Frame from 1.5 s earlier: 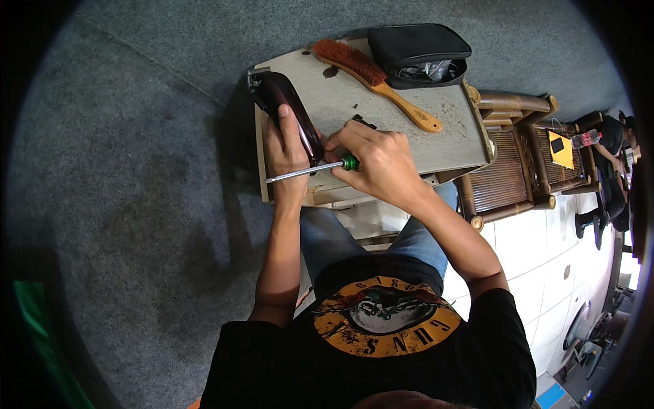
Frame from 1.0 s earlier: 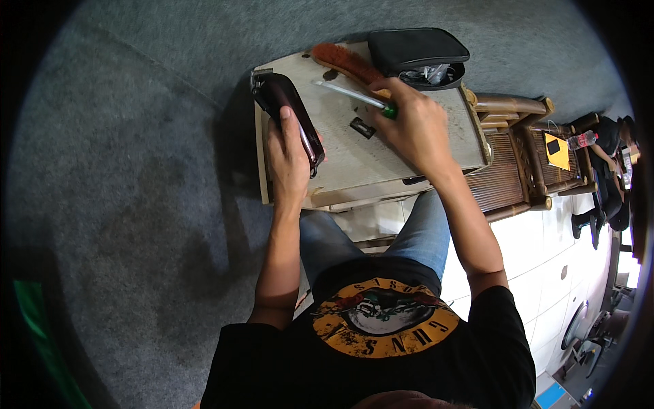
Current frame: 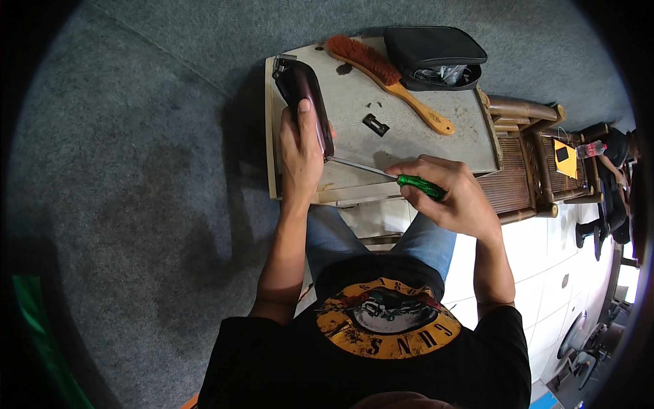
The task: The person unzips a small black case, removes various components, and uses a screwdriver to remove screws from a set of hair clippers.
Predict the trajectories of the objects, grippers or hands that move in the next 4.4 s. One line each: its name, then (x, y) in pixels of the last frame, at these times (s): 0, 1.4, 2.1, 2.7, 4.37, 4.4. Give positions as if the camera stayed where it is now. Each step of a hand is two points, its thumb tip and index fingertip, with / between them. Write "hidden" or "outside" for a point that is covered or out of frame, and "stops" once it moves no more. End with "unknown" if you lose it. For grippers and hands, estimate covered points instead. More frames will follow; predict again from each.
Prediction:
hair clipper body: (302, 105) (305, 103) (298, 103) (297, 103) (290, 102) (289, 102)
green-handled screwdriver: (392, 177) (389, 166) (387, 156) (385, 155) (392, 139) (395, 138)
maroon clipper cover: (318, 108) (318, 108) (311, 108) (311, 110) (305, 100) (304, 99)
left hand: (302, 100)/(320, 117) (294, 101)/(325, 115) (292, 103)/(313, 110) (290, 103)/(311, 108) (302, 99)/(304, 101) (301, 99)/(303, 101)
right hand: (409, 190)/(392, 172) (408, 172)/(410, 156) (416, 161)/(411, 146) (428, 162)/(415, 148) (408, 147)/(421, 132) (408, 145)/(423, 131)

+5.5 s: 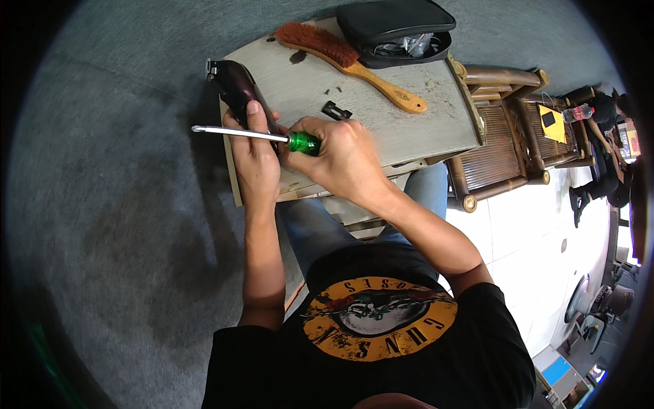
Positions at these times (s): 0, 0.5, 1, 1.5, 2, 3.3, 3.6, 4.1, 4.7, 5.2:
green-handled screwdriver: (278, 138) (292, 137) (279, 150) (282, 173) (298, 143) (361, 146) (362, 147) (362, 142) (360, 139) (291, 126)
right hand: (292, 151)/(295, 140) (298, 150)/(298, 139) (297, 156)/(296, 140) (304, 168)/(295, 147) (303, 153)/(306, 124) (376, 155)/(376, 141) (378, 158)/(378, 141) (381, 150)/(374, 126) (378, 150)/(380, 129) (303, 152)/(314, 136)

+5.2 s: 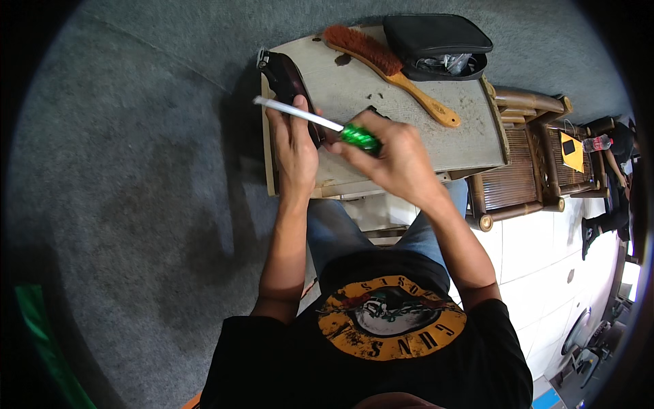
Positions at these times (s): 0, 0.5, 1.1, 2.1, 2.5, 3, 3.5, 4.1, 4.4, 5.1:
hair clipper body: (290, 94) (297, 93) (295, 94) (297, 94) (306, 99) (308, 98) (309, 109) (306, 115) (288, 117) (283, 119)
green-handled screwdriver: (331, 125) (320, 131) (317, 138) (382, 87) (351, 125) (343, 122) (334, 132) (346, 119) (352, 98) (337, 99)
maroon clipper cover: (302, 94) (311, 93) (308, 96) (310, 97) (317, 105) (320, 104) (323, 112) (340, 94) (345, 83) (323, 100)
left hand: (297, 96)/(300, 95) (303, 98)/(309, 97) (301, 97)/(304, 96) (297, 95)/(309, 99) (287, 105)/(316, 100) (298, 109)/(312, 92) (306, 129)/(314, 120) (280, 109)/(309, 104) (261, 105)/(302, 95) (282, 114)/(295, 91)
right hand: (341, 151)/(352, 136) (333, 152)/(335, 137) (336, 155)/(342, 140) (390, 103)/(402, 94) (326, 132)/(352, 131) (323, 141)/(347, 131) (328, 155)/(352, 144) (335, 135)/(361, 138) (338, 119)/(362, 129) (331, 119)/(358, 112)

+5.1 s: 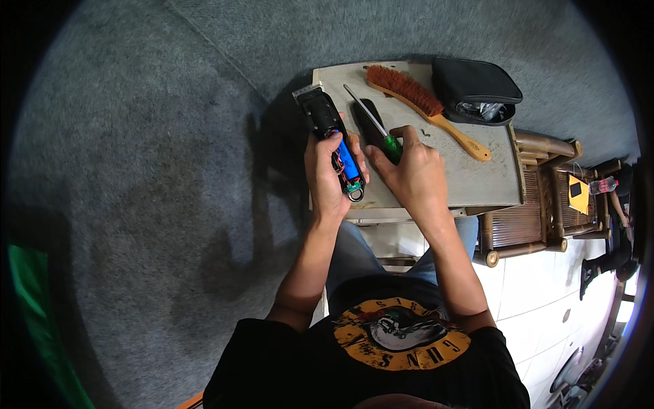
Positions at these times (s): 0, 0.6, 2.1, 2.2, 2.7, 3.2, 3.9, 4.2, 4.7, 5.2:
hair clipper body: (330, 138) (359, 138) (367, 144) (366, 146) (367, 147) (376, 147) (375, 138) (374, 151) stops
green-handled screwdriver: (380, 128) (435, 153) (443, 158) (443, 160) (438, 163) (445, 160) (446, 153) (452, 164) (449, 162) (446, 164)
maroon clipper cover: (369, 127) (385, 153) (385, 153) (385, 153) (385, 153) (368, 121) (369, 112) (374, 114) (376, 113) (411, 114)
left hand: (332, 133)/(343, 114) (337, 125)/(372, 145) (375, 147)/(370, 128) (374, 149)/(371, 132) (374, 145)/(373, 142) (380, 146)/(376, 131) (380, 130)/(382, 123) (377, 148)/(381, 134) (378, 145)/(385, 136) (374, 146)/(377, 137)
right hand: (373, 146)/(397, 143) (448, 169)/(446, 150) (463, 163)/(448, 157) (462, 162)/(447, 157) (450, 175)/(444, 163) (466, 167)/(470, 168) (458, 169)/(463, 156) (464, 176)/(463, 162) (460, 178)/(465, 145) (463, 177)/(462, 148)

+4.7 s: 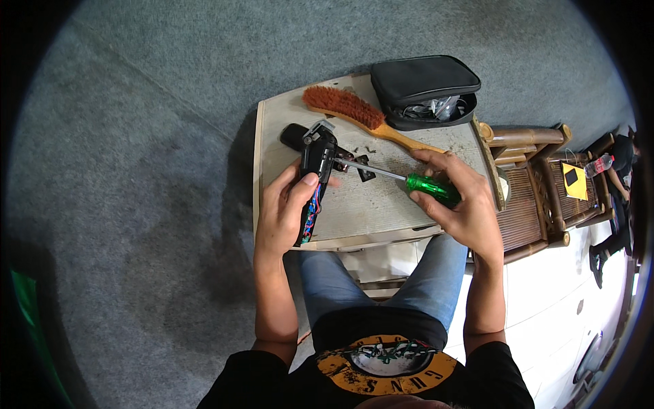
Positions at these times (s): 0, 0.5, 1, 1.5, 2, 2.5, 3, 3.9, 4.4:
maroon clipper cover: (298, 139) (335, 134) stops

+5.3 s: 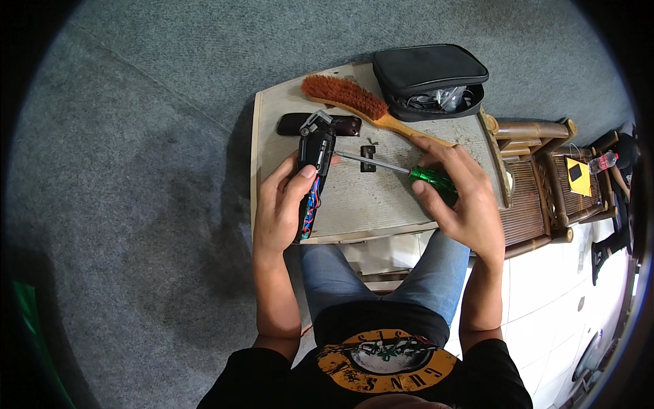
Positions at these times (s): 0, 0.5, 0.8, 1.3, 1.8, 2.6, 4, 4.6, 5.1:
green-handled screwdriver: (403, 170) (403, 170) (411, 152) (341, 135) (337, 133) (391, 121) (390, 171) (404, 177) (403, 171)
left hand: (310, 165)/(327, 153) (309, 164)/(327, 153) (308, 161)/(326, 151) (315, 163)/(325, 149) (315, 168)/(323, 152) (314, 164)/(329, 151) (305, 164)/(320, 150) (319, 168)/(302, 121) (319, 166)/(305, 122)
right hand: (422, 185)/(419, 140) (423, 187)/(418, 149) (417, 176)/(420, 148) (344, 158)/(352, 150) (349, 163)/(356, 151) (396, 143)/(404, 125) (408, 187)/(399, 169) (414, 191)/(409, 171) (412, 187)/(438, 177)

